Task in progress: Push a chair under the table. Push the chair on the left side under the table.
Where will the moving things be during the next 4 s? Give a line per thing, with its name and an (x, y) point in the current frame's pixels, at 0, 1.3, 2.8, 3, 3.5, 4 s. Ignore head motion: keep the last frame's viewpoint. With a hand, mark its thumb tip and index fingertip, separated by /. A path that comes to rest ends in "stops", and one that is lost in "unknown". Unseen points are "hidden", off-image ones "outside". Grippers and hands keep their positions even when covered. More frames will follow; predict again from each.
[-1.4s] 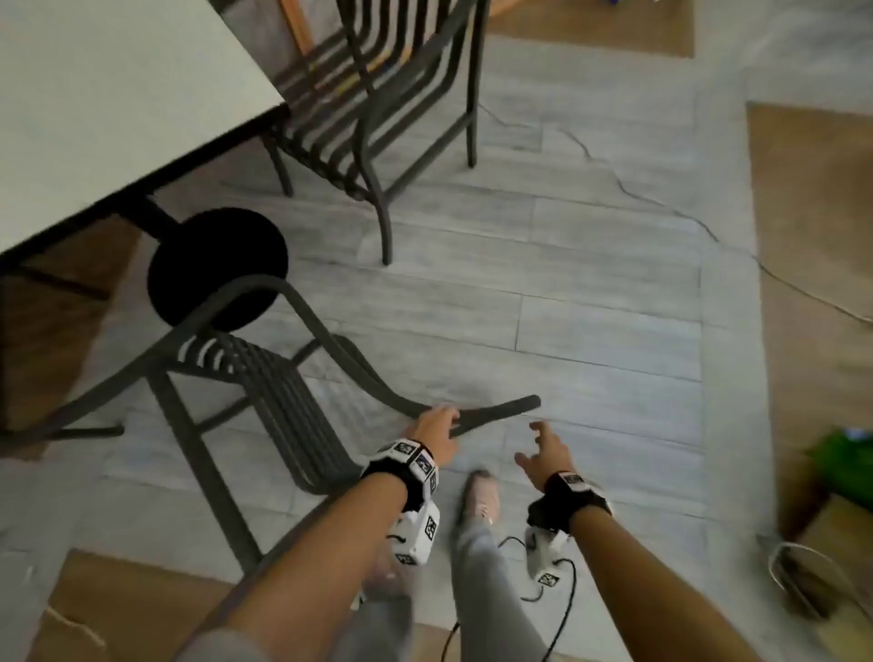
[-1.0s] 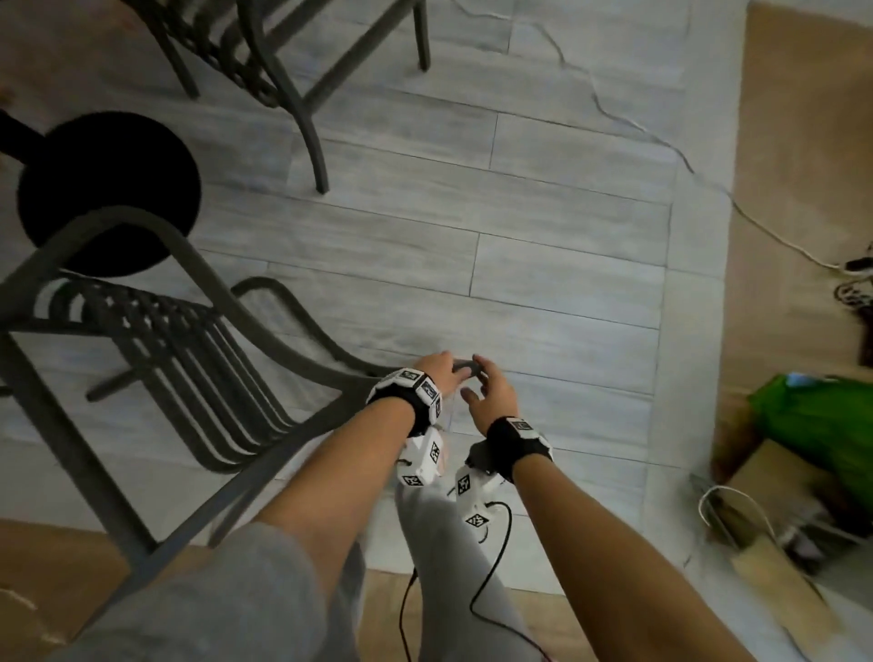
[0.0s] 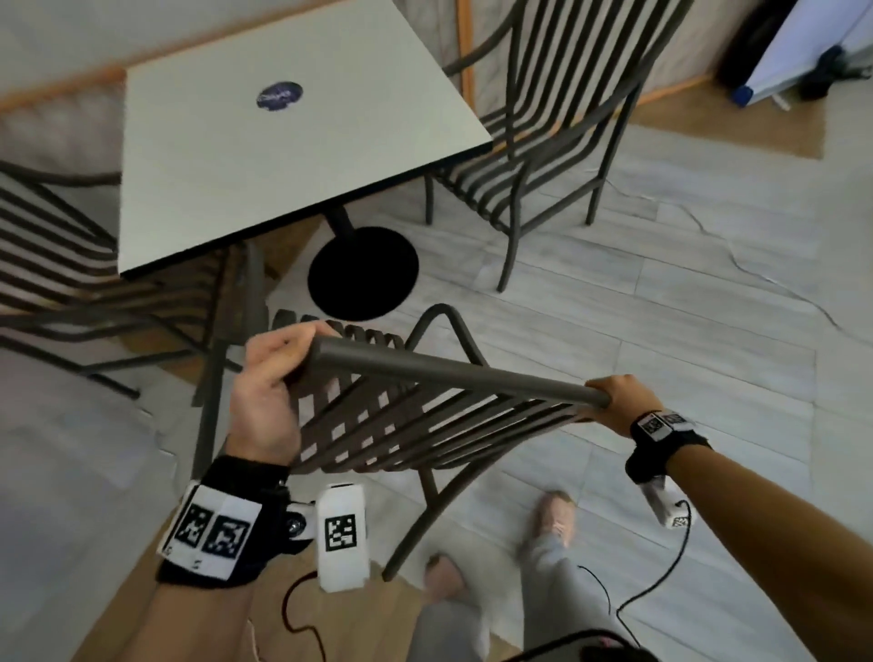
dark slatted metal armchair: (389, 410) (341, 426) (329, 297) (331, 294) (323, 287) (342, 321)
left hand: (312, 331)/(338, 345) (166, 527)/(173, 527) (200, 366)/(195, 357) (204, 357)/(194, 344) (170, 360)/(169, 340) outside/(11, 381)
right hand: (574, 409)/(583, 407) (487, 456)/(483, 446) (396, 286)/(416, 275) (394, 276)/(411, 265) (244, 298)/(255, 295) outside/(2, 326)

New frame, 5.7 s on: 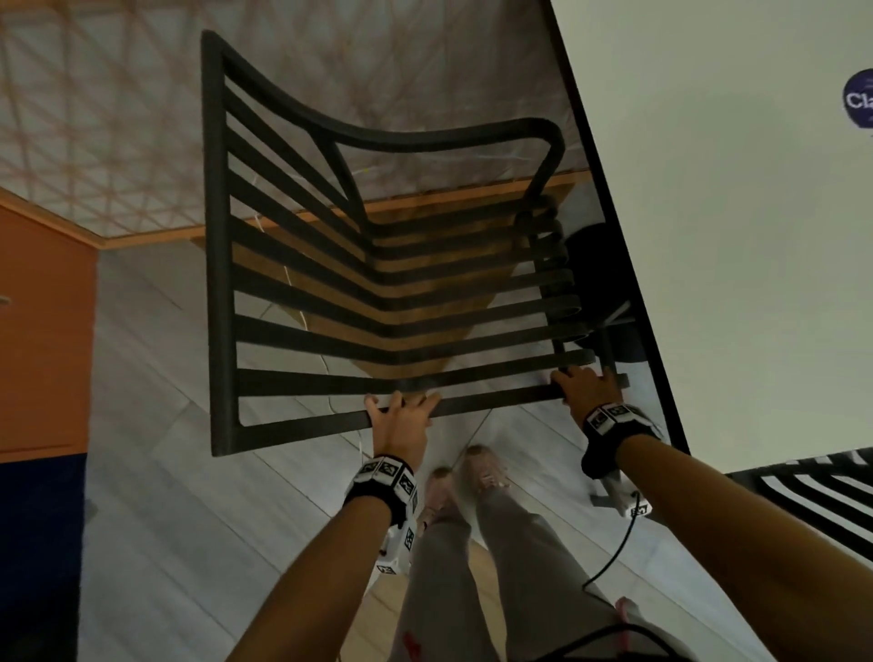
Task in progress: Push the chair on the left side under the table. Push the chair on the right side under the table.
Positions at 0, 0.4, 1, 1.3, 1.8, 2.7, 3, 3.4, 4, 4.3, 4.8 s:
dark slatted metal armchair: (382, 293) (383, 285) (401, 301) (431, 338) (544, 368) stops
left hand: (417, 423)/(438, 386) (421, 394)/(436, 365) (437, 424)/(435, 388) (492, 462)/(491, 428) outside outside outside outside outside outside outside
right hand: (566, 398)/(554, 385) (565, 370)/(552, 357) (576, 416)/(549, 384) (645, 474)/(616, 449) outside outside outside outside outside outside outside

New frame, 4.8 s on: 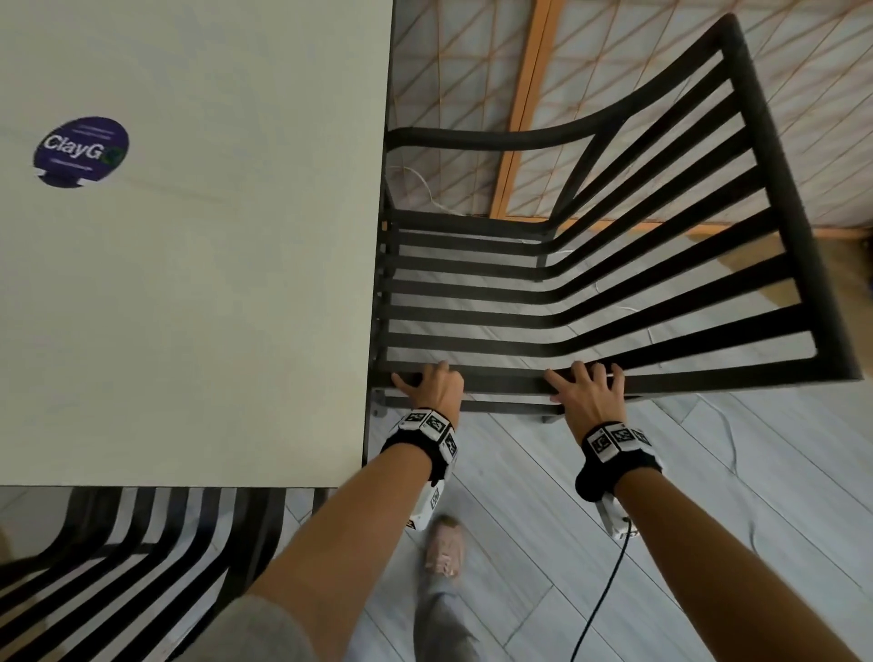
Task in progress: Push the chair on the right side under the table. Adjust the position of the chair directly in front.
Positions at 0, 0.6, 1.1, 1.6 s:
dark slatted metal armchair: (130, 566) (130, 566) (130, 566) (84, 573)
left hand: (440, 403)/(449, 392) (438, 568)/(448, 552) outside outside
right hand: (557, 399)/(550, 370) (521, 478)/(511, 433) outside outside

